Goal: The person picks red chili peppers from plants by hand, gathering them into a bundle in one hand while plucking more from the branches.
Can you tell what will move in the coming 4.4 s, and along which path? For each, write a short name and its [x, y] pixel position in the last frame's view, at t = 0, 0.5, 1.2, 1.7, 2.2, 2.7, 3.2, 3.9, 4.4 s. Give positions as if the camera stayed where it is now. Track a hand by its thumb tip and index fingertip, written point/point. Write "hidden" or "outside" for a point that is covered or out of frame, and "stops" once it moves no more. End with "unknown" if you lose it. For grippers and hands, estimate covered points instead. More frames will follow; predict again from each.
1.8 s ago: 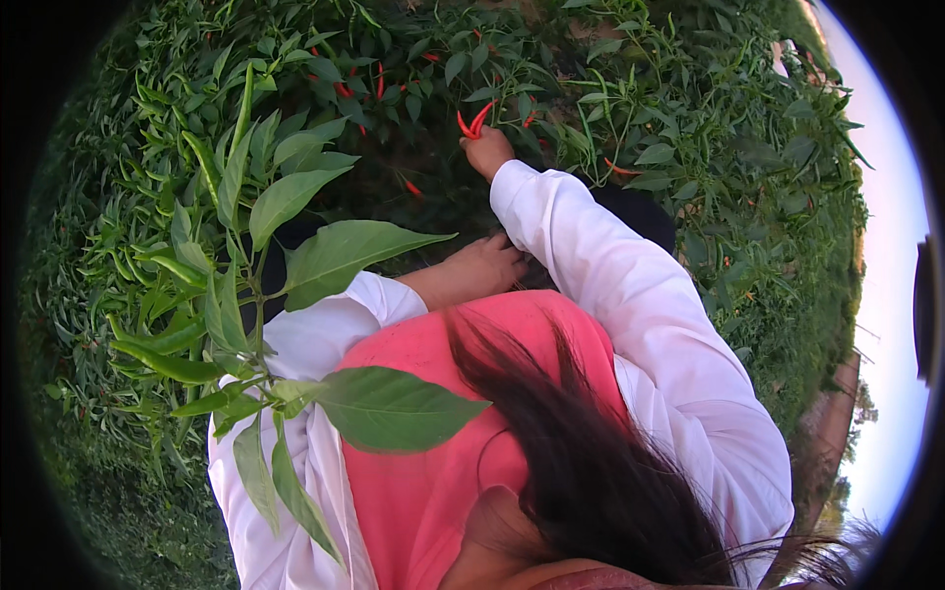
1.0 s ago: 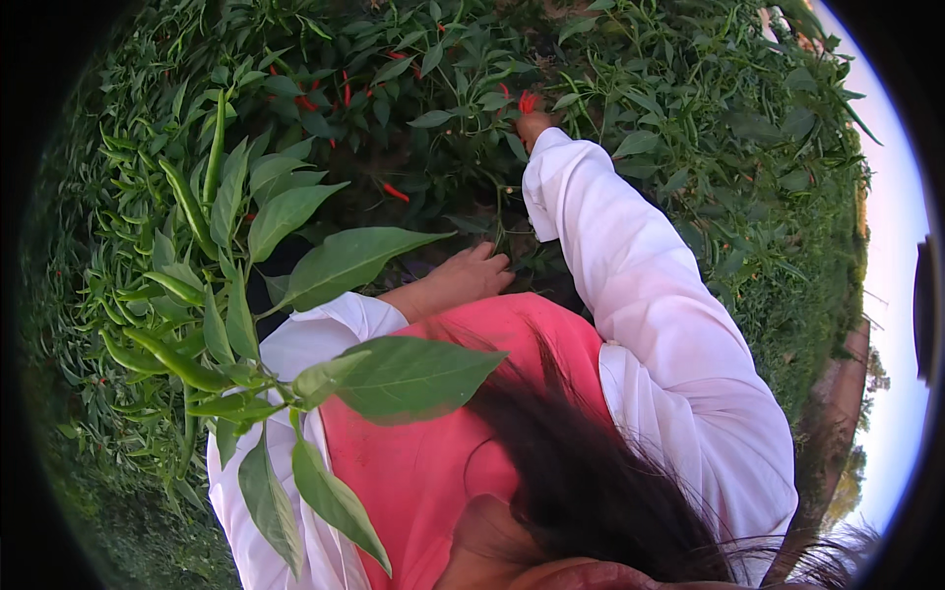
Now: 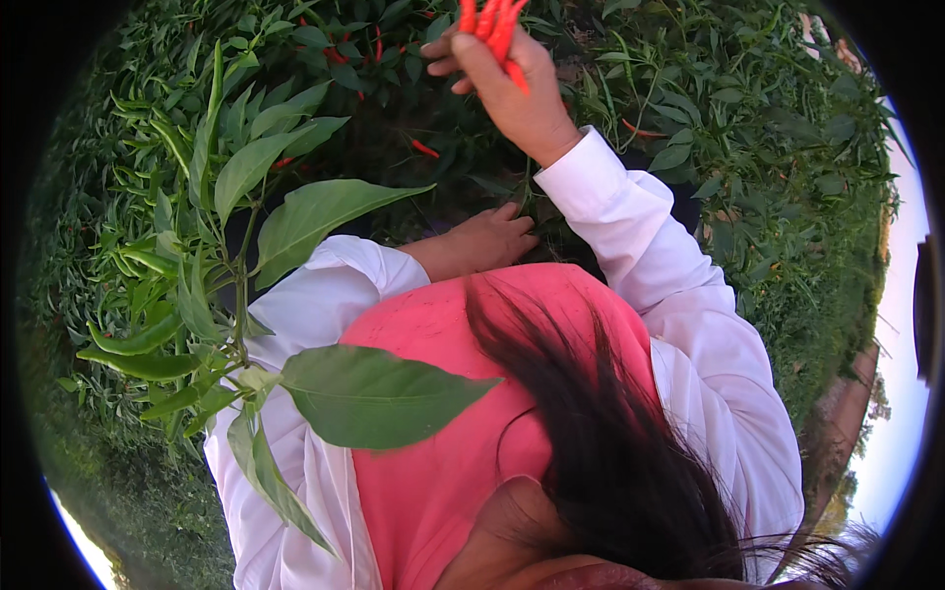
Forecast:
bunch of red chili peppers: [492, 29] [409, 123] [403, 103] [496, 17] [458, 46] [405, 41] [405, 30] [433, 38] [442, 40]
left hand: [517, 263]/[532, 243] [510, 263]/[527, 242] [509, 257]/[527, 239] [456, 25]/[462, 26] [421, 28]/[441, 21] [424, 14]/[449, 24] [429, 5]/[442, 18] [449, 28]/[453, 39] [460, 35]/[465, 46]
right hand: [476, 48]/[460, 44] [401, 143]/[412, 139] [398, 120]/[398, 114] [476, 23]/[465, 17] [457, 69]/[455, 73] [446, 78]/[421, 84] [552, 75]/[552, 79] [542, 96]/[544, 98] [540, 130]/[545, 129]

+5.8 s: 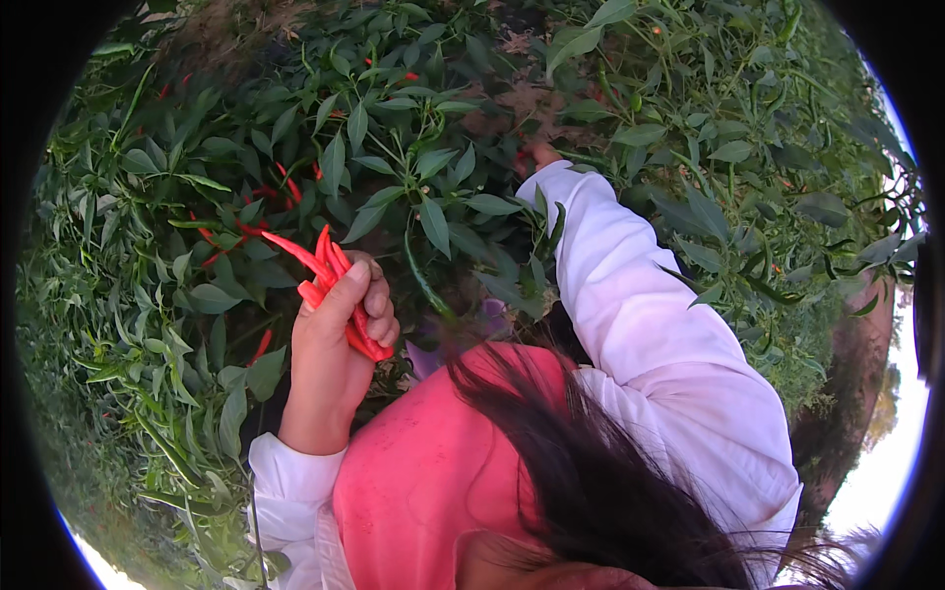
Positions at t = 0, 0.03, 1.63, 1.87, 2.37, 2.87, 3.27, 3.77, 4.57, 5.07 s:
bunch of red chili peppers: [337, 286] [335, 288] [266, 333] [257, 337] [266, 253] [213, 257] [198, 301] [218, 270] [366, 102] [401, 57]
left hand: [356, 266]/[368, 273] [355, 267]/[366, 274] [279, 314]/[296, 293] [272, 311]/[283, 301] [300, 230]/[299, 216] [183, 224]/[201, 223] [155, 269]/[175, 275] [195, 232]/[216, 227] [392, 88]/[383, 99] [406, 64]/[381, 62]
right hand: [521, 140]/[517, 139] [523, 139]/[519, 137] [350, 290]/[329, 251] [350, 296]/[349, 271] [398, 124]/[381, 125] [378, 240]/[369, 211] [526, 154]/[529, 141] [427, 79]/[435, 60] [432, 107]/[435, 97] [444, 101]/[446, 91]

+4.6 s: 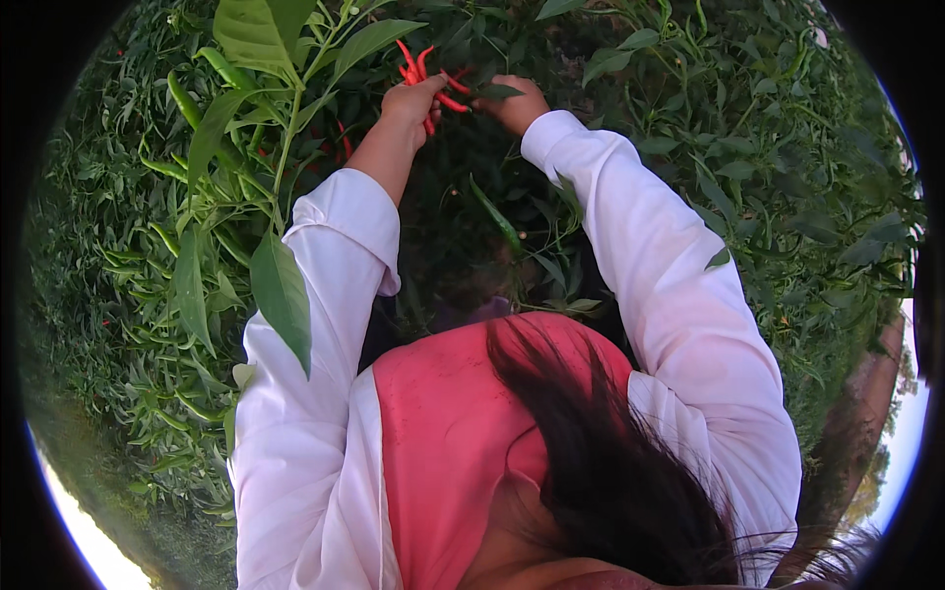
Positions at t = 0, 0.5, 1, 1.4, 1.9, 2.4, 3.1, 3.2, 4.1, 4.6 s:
bunch of red chili peppers: [424, 84] [459, 53] [439, 113] [461, 100] [463, 94] [456, 92] [450, 73] [457, 75] [405, 69] [413, 81]
left hand: [447, 77]/[439, 85] [463, 59]/[443, 54] [456, 105]/[452, 113] [470, 102]/[465, 106] [475, 91]/[469, 98] [466, 85]/[463, 88] [470, 66]/[472, 70] [471, 66]/[472, 67] [419, 54]/[422, 56] [429, 81]/[428, 80]
right hand: [477, 101]/[482, 95] [488, 99]/[492, 92] [488, 110]/[499, 99] [486, 113]/[497, 107] [478, 117]/[485, 113] [480, 120]/[481, 112] [492, 80]/[490, 83] [496, 81]/[492, 82] [475, 101]/[471, 92] [448, 114]/[456, 108]

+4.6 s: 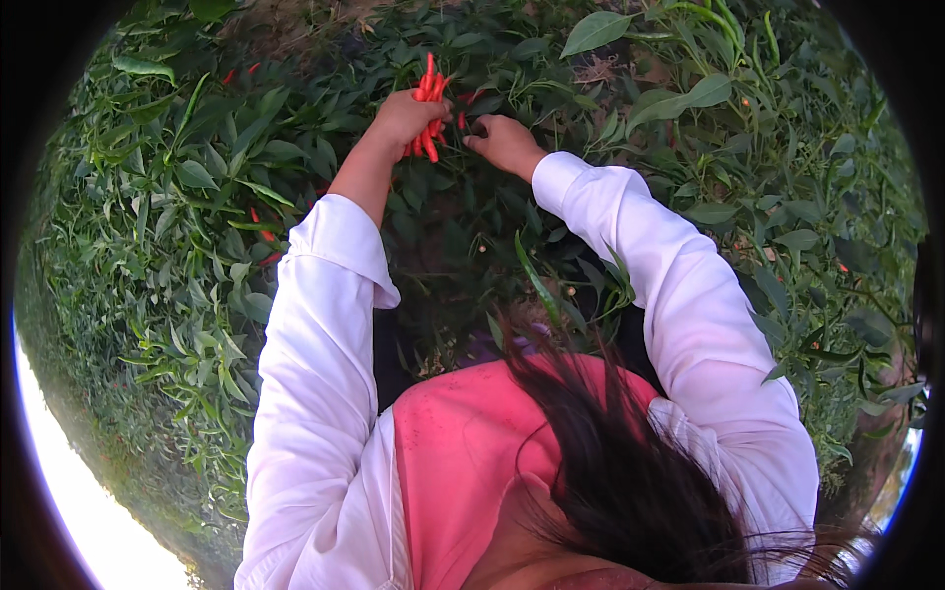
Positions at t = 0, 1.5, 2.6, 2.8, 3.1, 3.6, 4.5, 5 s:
bunch of red chili peppers: [428, 109] [403, 115] [401, 101] [405, 106] [418, 100] [396, 98] [407, 144] [414, 124]
left hand: [446, 107]/[445, 105] [411, 100]/[416, 99] [405, 80]/[410, 77] [410, 88]/[417, 86] [432, 83]/[427, 82] [409, 72]/[409, 76] [426, 135]/[422, 134] [434, 133]/[411, 128]
right hand: [473, 140]/[481, 131] [449, 111]/[448, 113] [456, 100]/[459, 100] [452, 93]/[459, 96] [456, 111]/[461, 106] [456, 110]/[455, 105] [454, 155]/[452, 148] [449, 154]/[451, 150]

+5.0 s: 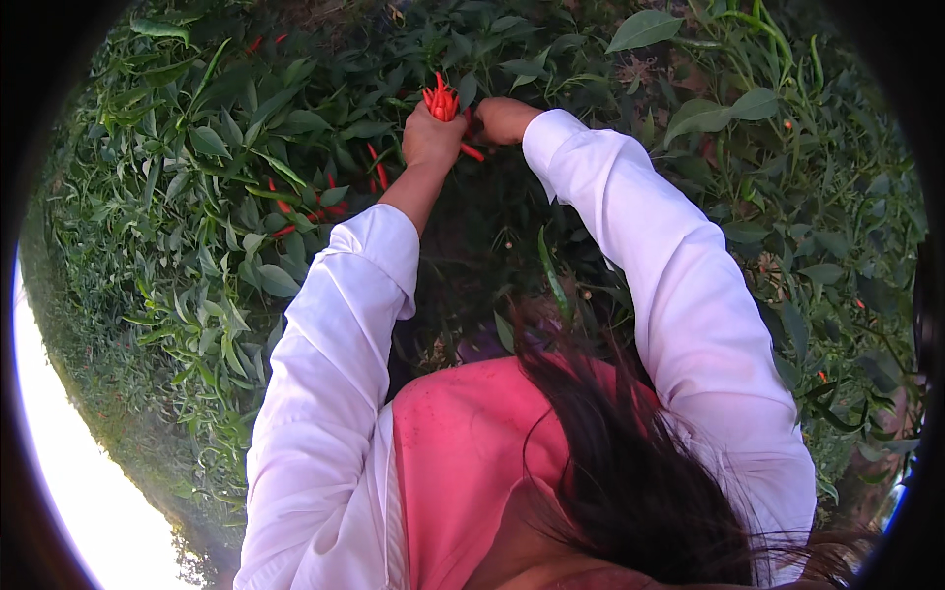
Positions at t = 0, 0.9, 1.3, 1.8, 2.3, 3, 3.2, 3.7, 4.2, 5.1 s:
bunch of red chili peppers: [443, 106] [428, 105] [444, 113] [421, 99] [390, 115] [358, 70] [351, 77] [373, 80] [416, 63] [361, 23]
left hand: [463, 117]/[439, 110] [442, 92]/[429, 94] [462, 117]/[452, 115] [441, 91]/[433, 90] [410, 104]/[413, 104] [354, 48]/[365, 46] [349, 57]/[360, 52] [372, 58]/[382, 54] [416, 45]/[429, 39] [369, 4]/outside
right hand: [476, 140]/[478, 136] [481, 130]/[489, 128] [472, 137]/[478, 133] [465, 131]/[475, 127] [446, 128]/[450, 122] [421, 90]/[415, 83] [479, 59]/[468, 55] [465, 50]/[473, 48] [468, 36]/[470, 35] [456, 44]/[456, 36]

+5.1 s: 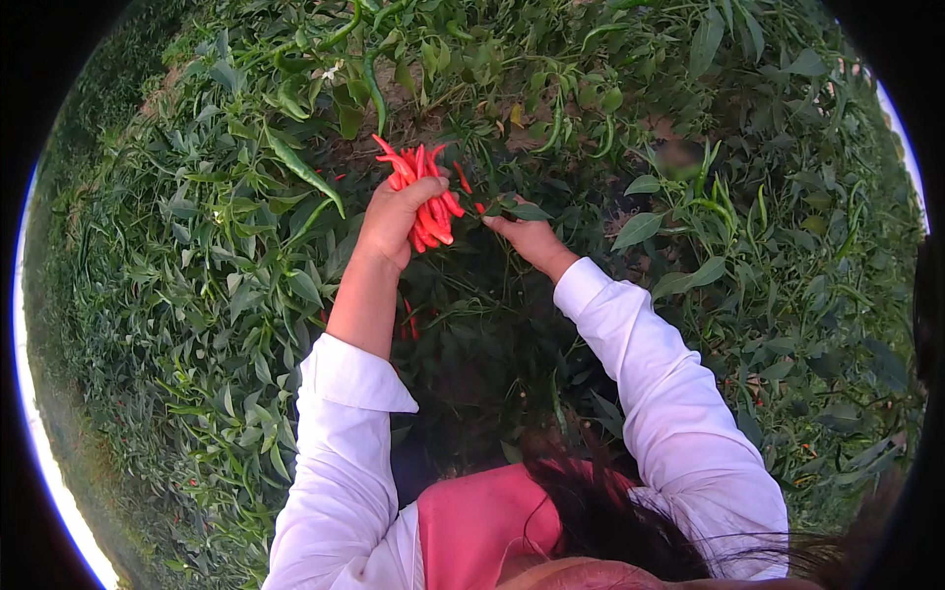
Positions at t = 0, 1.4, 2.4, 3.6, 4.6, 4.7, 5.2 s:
bunch of red chili peppers: [424, 195] [396, 228] [425, 250] [360, 417] hidden hidden hidden
left hand: [433, 180]/[434, 172] [400, 207]/[419, 203] [433, 234]/[435, 235] [355, 407]/[381, 355] [343, 589]/[337, 583] [338, 585]/[331, 577] outside/[587, 584]
right hand: [487, 217]/[486, 207] [446, 257]/[449, 254] [455, 272]/[456, 268] [475, 299]/[465, 286] [524, 322]/[513, 306] [524, 327]/[511, 312] [431, 335]/[422, 321]

